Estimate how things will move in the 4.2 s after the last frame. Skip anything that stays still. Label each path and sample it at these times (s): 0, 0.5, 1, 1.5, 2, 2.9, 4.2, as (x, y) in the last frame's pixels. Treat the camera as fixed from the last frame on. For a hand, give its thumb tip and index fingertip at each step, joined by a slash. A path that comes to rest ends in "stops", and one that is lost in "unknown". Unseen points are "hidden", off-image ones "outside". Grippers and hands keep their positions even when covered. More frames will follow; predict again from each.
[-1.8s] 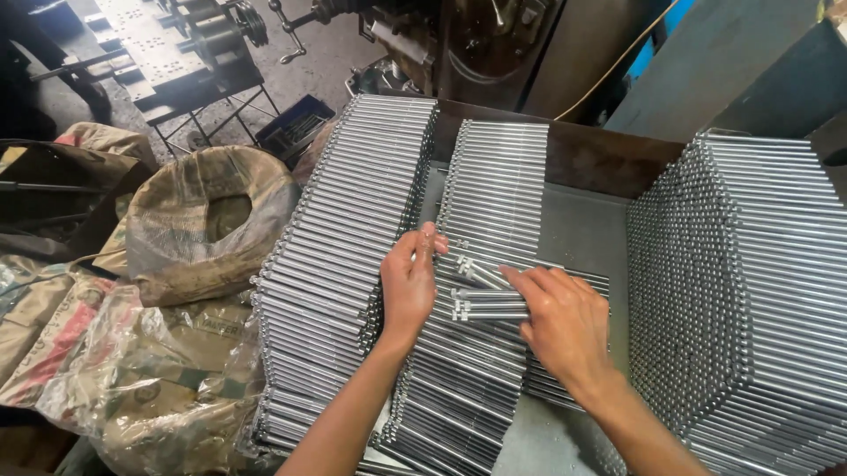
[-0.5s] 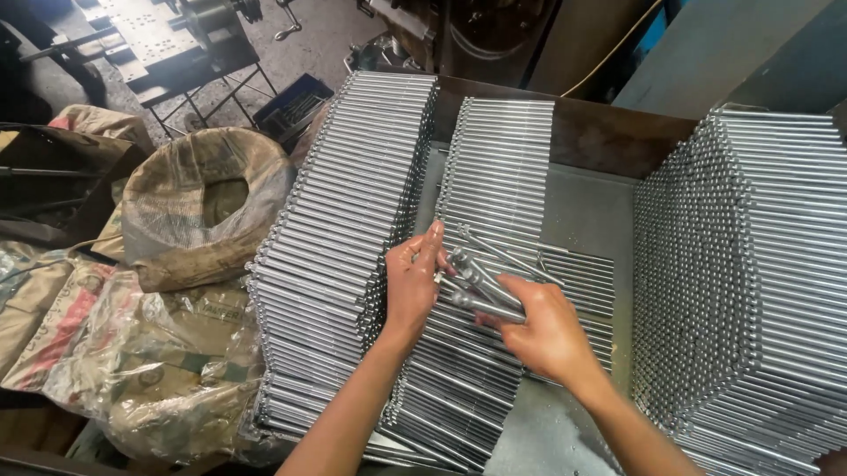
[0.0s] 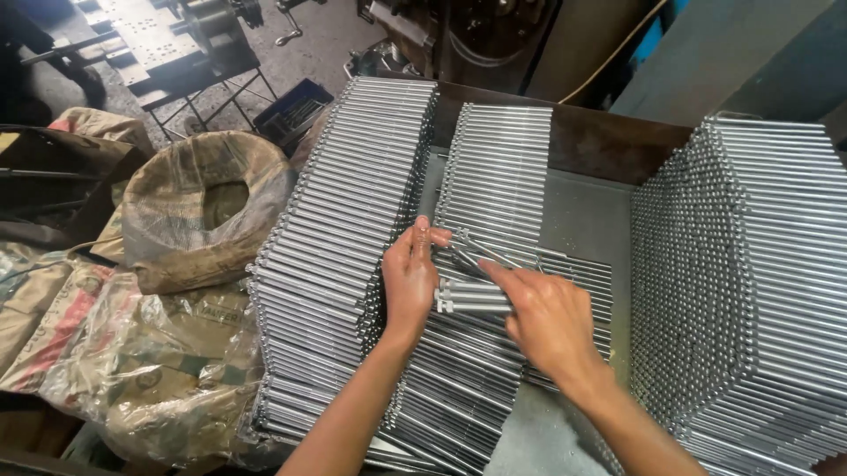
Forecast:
bunch of steel rods: (496, 290) (487, 311) (495, 299) (474, 312) (469, 309) (486, 288) (498, 266)
left hand: (419, 218)/(445, 253) (439, 233)/(445, 281) (416, 234)/(439, 269) (441, 254)/(459, 298) (406, 234)/(431, 276) (408, 227)/(437, 265) (452, 229)/(429, 195)
right hand: (517, 316)/(489, 277) (497, 333)/(478, 338) (528, 319)/(501, 296) (467, 327)/(459, 329) (467, 326)/(454, 326) (494, 301)/(482, 287) (492, 284)/(482, 250)

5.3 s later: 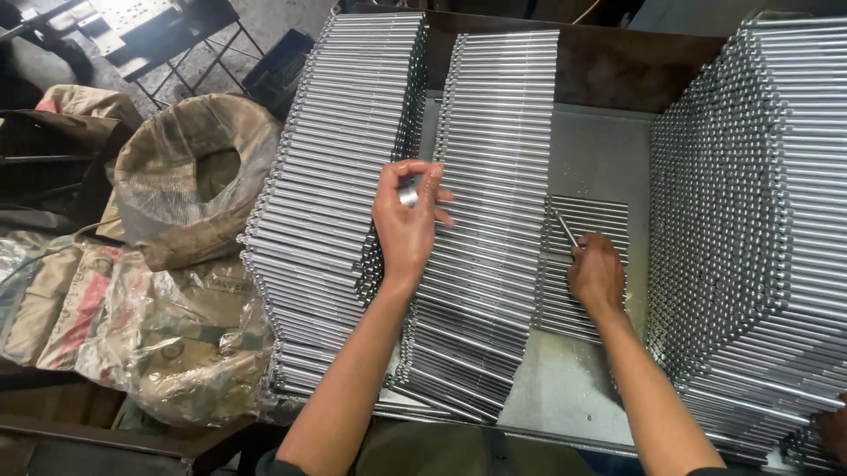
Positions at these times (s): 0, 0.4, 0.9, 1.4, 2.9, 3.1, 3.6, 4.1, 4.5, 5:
small steel ring gauge: (408, 196) (432, 227) (426, 234) (421, 240) (408, 243) (395, 232) (396, 228) (407, 223) (415, 228) (405, 246)
single steel rod: (570, 234) (482, 257) (450, 261) hidden hidden hidden hidden hidden hidden hidden
bunch of steel rods: (596, 217) (596, 217) (596, 217) (596, 217) (596, 217) (596, 217) (587, 187) (597, 141) (598, 147) (592, 153)
left hand: (435, 166)/(425, 171) (414, 175)/(458, 216) (399, 182)/(430, 235) (437, 238)/(418, 189) (433, 235)/(418, 193) (425, 207)/(420, 210) (411, 195)/(417, 218) (429, 195)/(432, 217) (443, 204)/(442, 222) (434, 223)/(434, 241)
right hand: (573, 256)/(581, 246) (495, 277)/(482, 256) (463, 275)/(445, 258) (499, 251)/(547, 190) (543, 247)/(573, 205) (585, 235)/(594, 209) (562, 230)/(574, 187) (573, 183)/(609, 160) (582, 204)/(622, 171) (598, 196)/(614, 184)

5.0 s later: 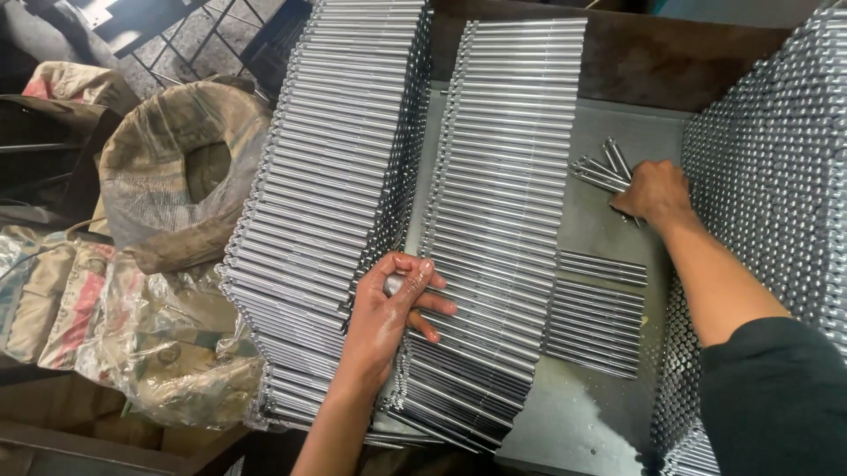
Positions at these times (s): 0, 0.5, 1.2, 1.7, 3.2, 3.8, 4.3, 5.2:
small steel ring gauge: (394, 284) (401, 303) (403, 311) (415, 335) hidden hidden hidden (371, 346)
bunch of steel rods: (614, 177) (695, 143) (682, 345) (570, 467) outside outside outside outside
left hand: (427, 260)/(428, 275) (441, 290)/(438, 295) (431, 320)/(427, 297) (409, 287)/(435, 336) (337, 272)/(385, 293) (382, 295)/(411, 339) (302, 301)/(352, 338) (351, 293)/(390, 332)
right hand: (618, 203)/(637, 190) (667, 149)/(667, 141) (656, 261)/(662, 258) (540, 402)/(541, 399) (520, 335)/(489, 288) (488, 389)/(469, 364) (466, 253)/(481, 254) (418, 427)/(442, 451)

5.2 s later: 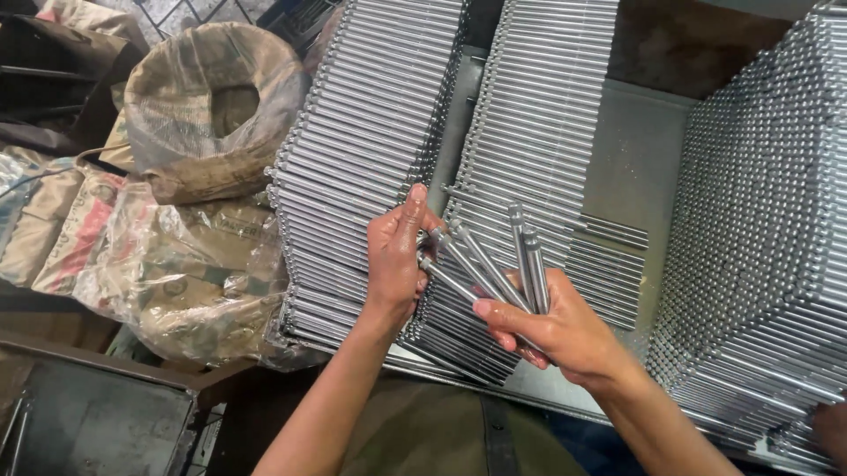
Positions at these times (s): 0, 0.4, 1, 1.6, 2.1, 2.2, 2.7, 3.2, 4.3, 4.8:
bunch of steel rods: (503, 275) (499, 278) (508, 237) (487, 281) (486, 279) (478, 282) (492, 259) (481, 274) (466, 267) (467, 269)
left hand: (412, 187)/(440, 233) (416, 189)/(438, 242) (356, 182)/(409, 225) (405, 190)/(437, 236) (412, 198)/(437, 248) (424, 200)/(447, 250) (397, 193)/(429, 225) (430, 195)/(453, 242) (416, 192)/(444, 241) (388, 204)/(437, 249)
right hand: (472, 305)/(492, 329) (470, 300)/(487, 325) (536, 255)/(513, 224) (492, 303)/(479, 298) (479, 290)/(467, 301) (488, 299)/(471, 283) (514, 277)/(491, 254) (496, 283)/(469, 253) (482, 289)/(466, 272) (473, 279)/(462, 262)

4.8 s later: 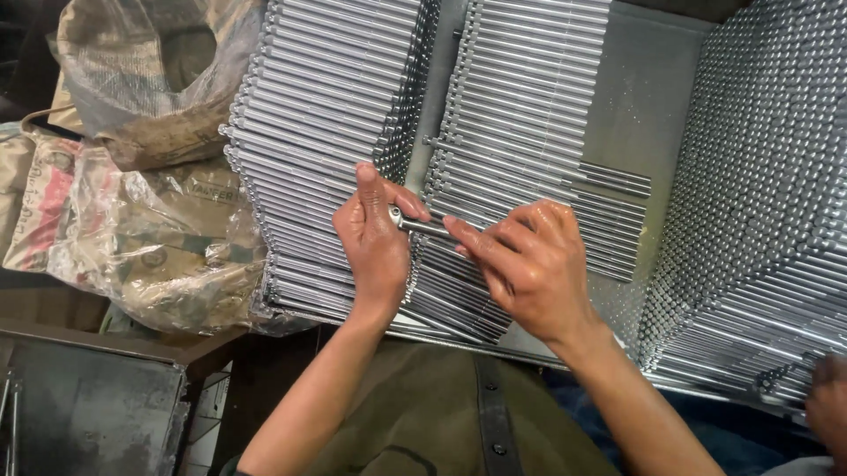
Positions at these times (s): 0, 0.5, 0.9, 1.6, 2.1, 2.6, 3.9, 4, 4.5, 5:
small steel ring gauge: (396, 217) (392, 214) (425, 197) (411, 187) (410, 200) (393, 208) (412, 203) (411, 201) (416, 200) (446, 196)
bunch of steel rods: (607, 260) (607, 260) (607, 260) (607, 260) (578, 261) (576, 283) (607, 303) (642, 309) (669, 329) (599, 307)
left hand: (359, 164)/(420, 213) (424, 191)/(425, 158) (459, 187)/(436, 130) (449, 178)/(425, 118) (442, 176)/(440, 171) (423, 186)/(419, 180) (392, 154)/(428, 174) (390, 152)/(430, 175) (389, 151)/(433, 180) (434, 159)/(466, 182)
right hand: (460, 245)/(447, 226) (537, 203)/(570, 148) (530, 209)/(589, 159) (614, 214)/(623, 160) (572, 300)/(587, 241) (574, 312)/(599, 293) (597, 292)/(595, 287) (626, 290)/(621, 285) (655, 294)/(652, 296) (574, 288)/(575, 290)

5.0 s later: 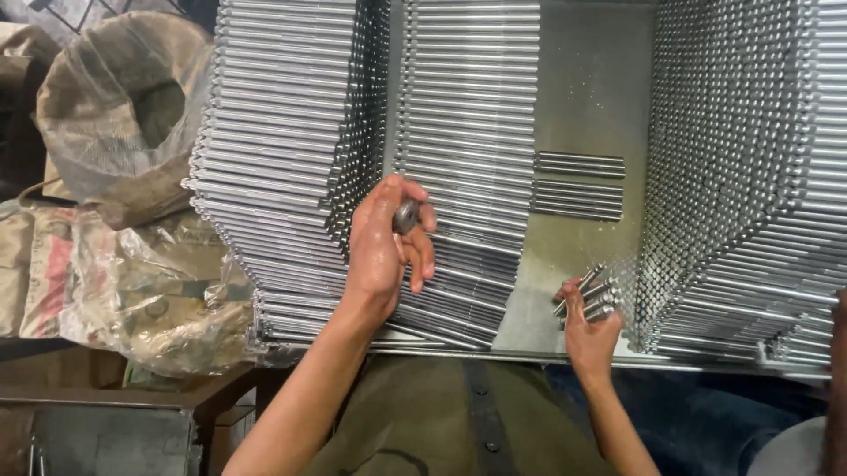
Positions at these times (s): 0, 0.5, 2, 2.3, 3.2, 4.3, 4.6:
small steel ring gauge: (406, 216) (388, 192) hidden hidden hidden hidden hidden
bunch of steel rods: (589, 296) (653, 246) (494, 171) (477, 156) (479, 176) (469, 183) (453, 204)
left hand: (388, 182)/(423, 198) (362, 138)/(410, 176) (394, 78)/(423, 143) (392, 86)/(425, 149) (396, 103)/(424, 160) (349, 111)/(399, 150) (387, 121)/(418, 174)
right hand: (562, 281)/(565, 283) (614, 247)/(607, 236) (479, 202)/(471, 196) (456, 186)/(455, 191) (480, 206)/(478, 212) (505, 204)/(466, 176) (475, 222)/(454, 205)

